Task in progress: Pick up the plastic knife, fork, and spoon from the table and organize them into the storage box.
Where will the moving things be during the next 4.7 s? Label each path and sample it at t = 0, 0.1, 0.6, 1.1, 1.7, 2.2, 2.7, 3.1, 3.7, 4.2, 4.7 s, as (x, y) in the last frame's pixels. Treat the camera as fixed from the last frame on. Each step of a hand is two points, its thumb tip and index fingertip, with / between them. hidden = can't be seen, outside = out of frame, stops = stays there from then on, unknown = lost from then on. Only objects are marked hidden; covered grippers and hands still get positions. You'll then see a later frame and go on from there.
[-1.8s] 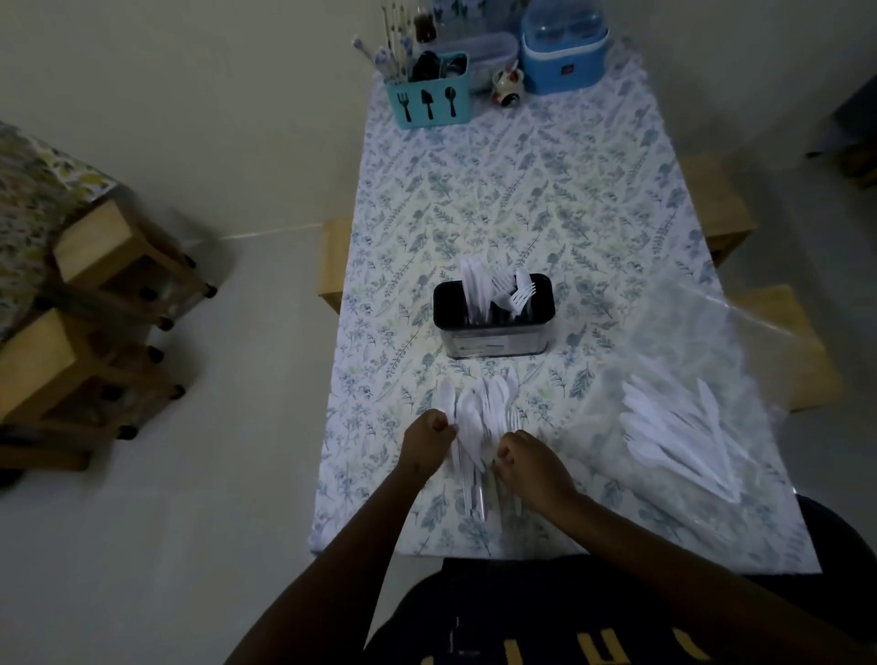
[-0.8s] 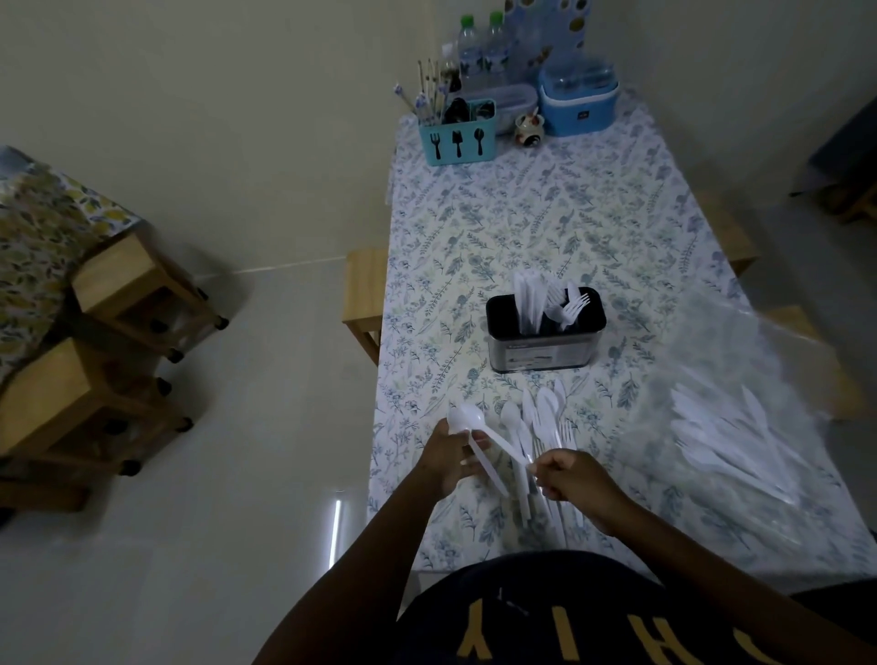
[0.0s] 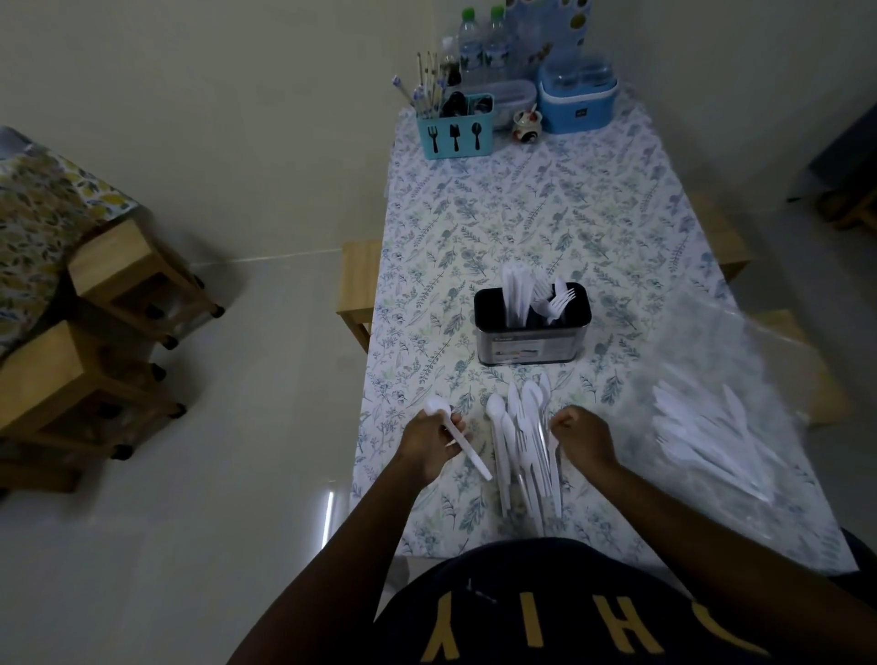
bunch of white plastic spoons: (458, 436) (455, 437) (453, 444) (474, 441) (466, 437) (441, 442) (435, 453) (437, 447) (443, 446) (453, 440) (479, 432)
left hand: (448, 418)/(452, 414) (450, 419)/(453, 415) (451, 410)/(463, 412) (470, 396)/(493, 407) (476, 412)/(485, 419) (442, 415)/(449, 418) (432, 408)/(440, 414) (429, 411)/(440, 410) (429, 402)/(446, 415) (442, 413)/(456, 413) (458, 400)/(476, 406)
right hand: (557, 427)/(550, 430) (552, 408)/(548, 412) (542, 372)/(543, 379) (513, 389)/(513, 393) (496, 395)/(498, 400) (499, 455)/(508, 455) (511, 454)/(509, 444) (514, 457)/(512, 440) (500, 451)/(504, 453) (477, 463)/(478, 443) (490, 441)/(482, 464)

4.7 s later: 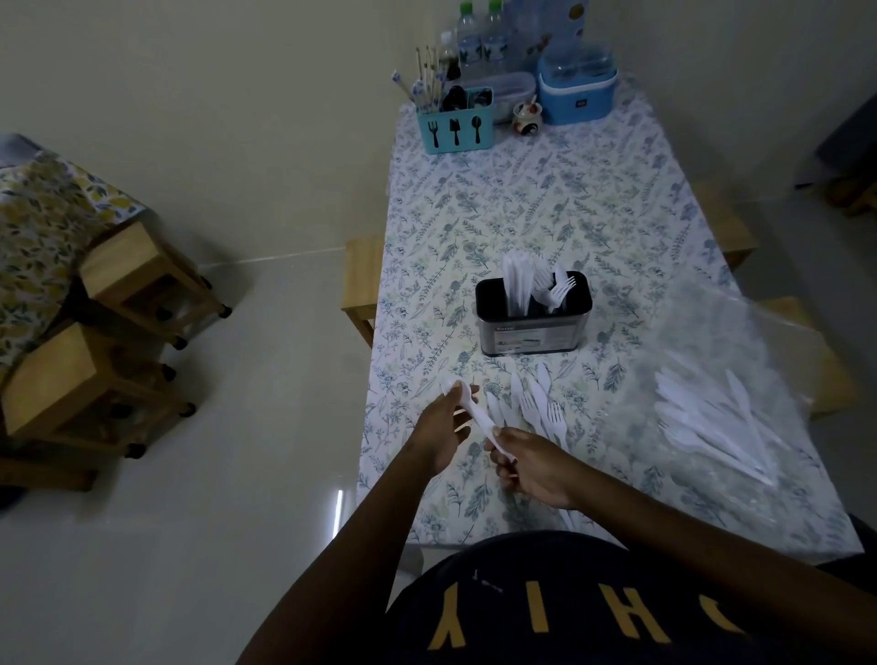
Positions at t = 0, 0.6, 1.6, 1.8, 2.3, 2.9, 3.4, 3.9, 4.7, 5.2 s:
bunch of white plastic spoons: (482, 420) (521, 346) (571, 299) stops
bunch of white plastic forks: hidden (547, 454) (547, 454) (547, 454) (547, 454) (525, 440) (496, 431) stops
left hand: (461, 388)/(479, 394) (497, 320)/(500, 324) (575, 292)/(581, 282) (568, 307)/(572, 280) (518, 403)/(518, 392) (512, 416)/(511, 422) (478, 405)/(478, 414) (470, 409)/(482, 412) (470, 413)/(483, 414) (467, 404)/(481, 410)
right hand: (493, 428)/(485, 450) (559, 396)/(550, 410) (602, 422)/(603, 437) (592, 426)/(596, 438) (577, 475)/(585, 470) (534, 466)/(541, 470) (549, 491)/(560, 478) (555, 476)/(562, 477) (547, 467)/(546, 466) (542, 456)/(547, 462)

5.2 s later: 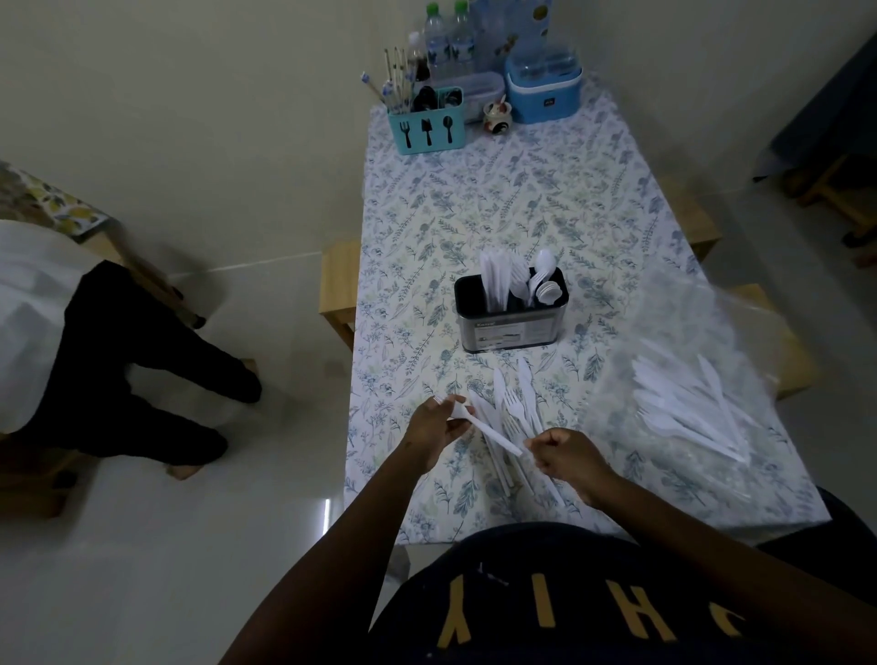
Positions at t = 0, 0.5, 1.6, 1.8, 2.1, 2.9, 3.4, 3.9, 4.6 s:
bunch of white plastic forks: (485, 428) (481, 422) (498, 427) (494, 430) (488, 426) (493, 428) (497, 426) (502, 425) (496, 318)
left hand: (452, 402)/(466, 407) (457, 396)/(469, 399) (487, 398)/(492, 401) (480, 401)/(485, 401) (463, 400)/(466, 400) (477, 408)/(483, 403) (480, 404)/(487, 401) (478, 394)/(489, 408) (478, 295)/(483, 300)
right hand: (528, 449)/(532, 454) (547, 471)/(556, 469) (515, 444)/(535, 457) (523, 439)/(520, 453) (536, 448)/(550, 443) (519, 445)/(519, 446) (519, 439)/(522, 442) (523, 438)/(515, 435) (531, 410)/(537, 393)

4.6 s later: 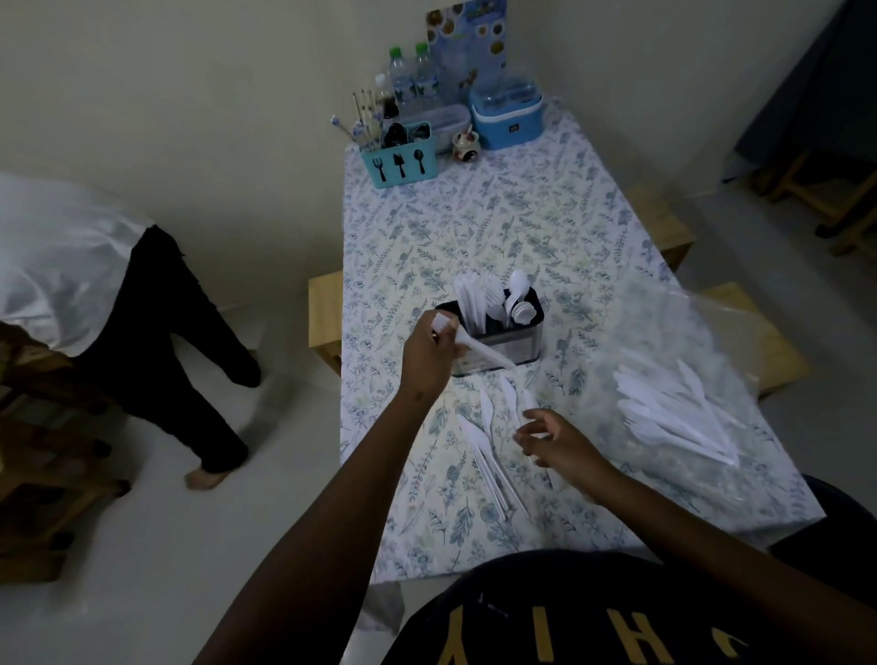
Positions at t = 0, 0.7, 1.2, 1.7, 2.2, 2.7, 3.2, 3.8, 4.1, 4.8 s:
bunch of white plastic forks: (473, 343) (490, 317) stops
bunch of white plastic knives: (488, 463) (488, 463) (488, 463) (488, 463) (481, 457) (486, 443) (467, 448) (470, 448) (470, 450) (441, 455)
left hand: (452, 322)/(458, 327) (493, 311)/(497, 311) (486, 346)/(480, 329) (480, 420)/(479, 415) (469, 414)/(463, 411) (457, 415)/(465, 422) (446, 430)/(444, 432) (442, 436)/(454, 433) (447, 432)/(453, 433) (405, 439)/(415, 438)
right hand: (515, 432)/(520, 413) (536, 419)/(532, 417) (554, 439)/(548, 435) (545, 459)/(544, 449) (530, 469)/(524, 462) (537, 459)/(542, 458) (536, 458)/(537, 467) (512, 479)/(515, 477) (511, 481)/(512, 478) (500, 490)/(509, 479)

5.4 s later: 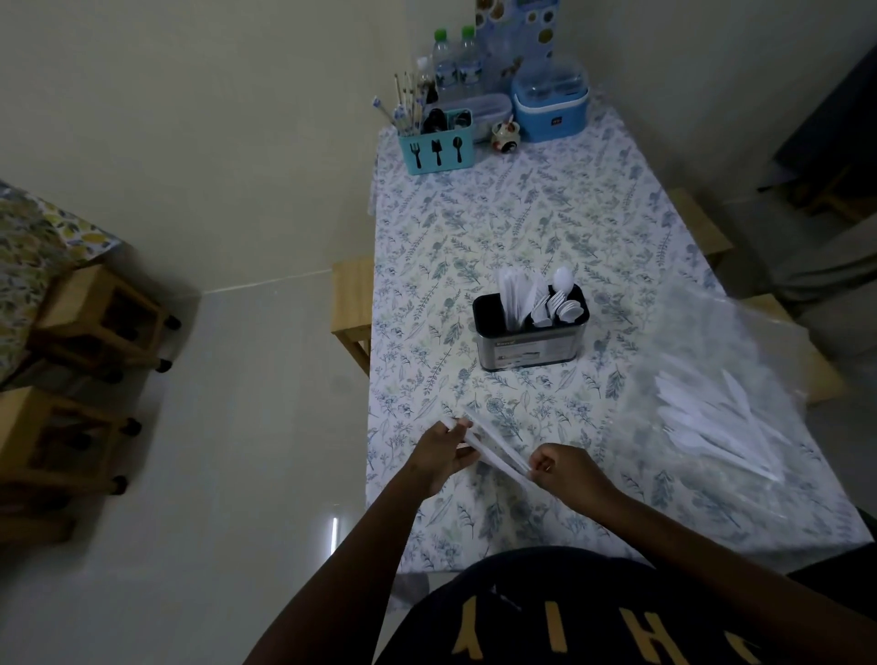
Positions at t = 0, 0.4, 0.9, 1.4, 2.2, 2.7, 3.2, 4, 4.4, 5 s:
bunch of white plastic knives: (491, 451) (498, 444) (507, 447) (497, 449) (495, 458) (502, 451) (468, 446) (463, 451) (480, 445) (485, 433)
left hand: (464, 421)/(473, 428) (472, 423)/(483, 423) (491, 423)/(497, 423) (471, 422)/(474, 421) (470, 435)/(473, 435) (477, 426)/(481, 427) (432, 424)/(435, 421) (438, 430)/(443, 428) (458, 425)/(461, 422) (459, 412)/(462, 416)
right hand: (529, 475)/(534, 474) (536, 473)/(539, 471) (537, 473)/(540, 470) (575, 474)/(578, 460) (570, 475)/(570, 474) (532, 463)/(535, 464) (521, 488)/(527, 466) (530, 466)/(532, 465) (524, 464)/(524, 463) (522, 449)/(526, 447)

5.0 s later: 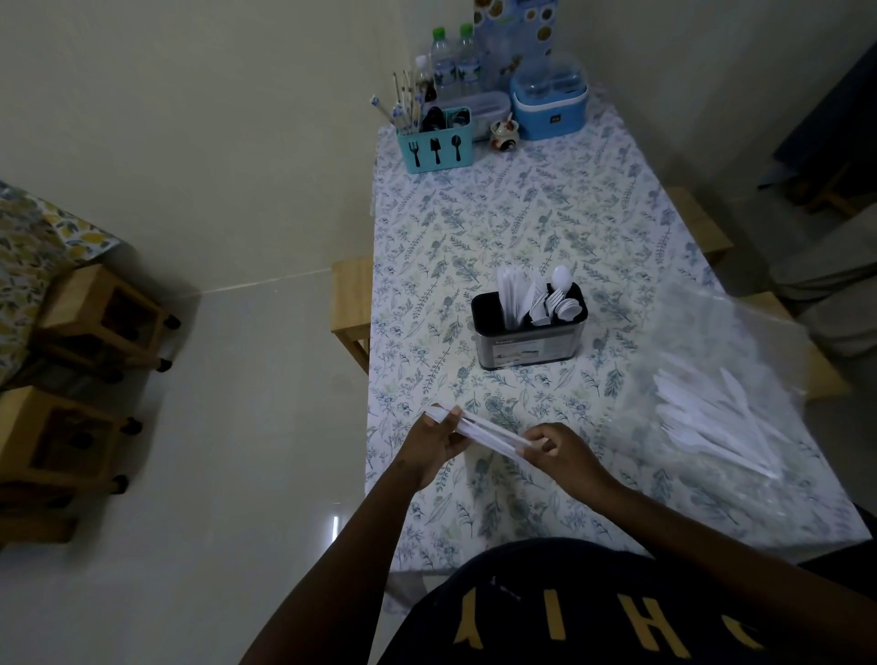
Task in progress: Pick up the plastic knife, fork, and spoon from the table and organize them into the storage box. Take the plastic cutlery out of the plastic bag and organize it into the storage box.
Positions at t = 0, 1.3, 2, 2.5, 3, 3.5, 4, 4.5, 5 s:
bunch of white plastic knives: (484, 432) (520, 411) (495, 288) (511, 298) stops
left hand: (458, 411)/(460, 414) (512, 392)/(515, 394) (504, 278)/(498, 294) (521, 322)/(510, 318) (543, 382)/(532, 363) (640, 460)/(644, 445) (645, 452)/(651, 444) (643, 437)/(633, 451) (637, 439)/(649, 445)
right hand: (521, 448)/(524, 445) (549, 404)/(547, 425) (586, 411)/(579, 427) (623, 424)/(617, 433) (673, 453)/(677, 454) (702, 497)/(705, 484) (687, 460)/(692, 466) (674, 453)/(674, 456) (683, 436)/(688, 449)

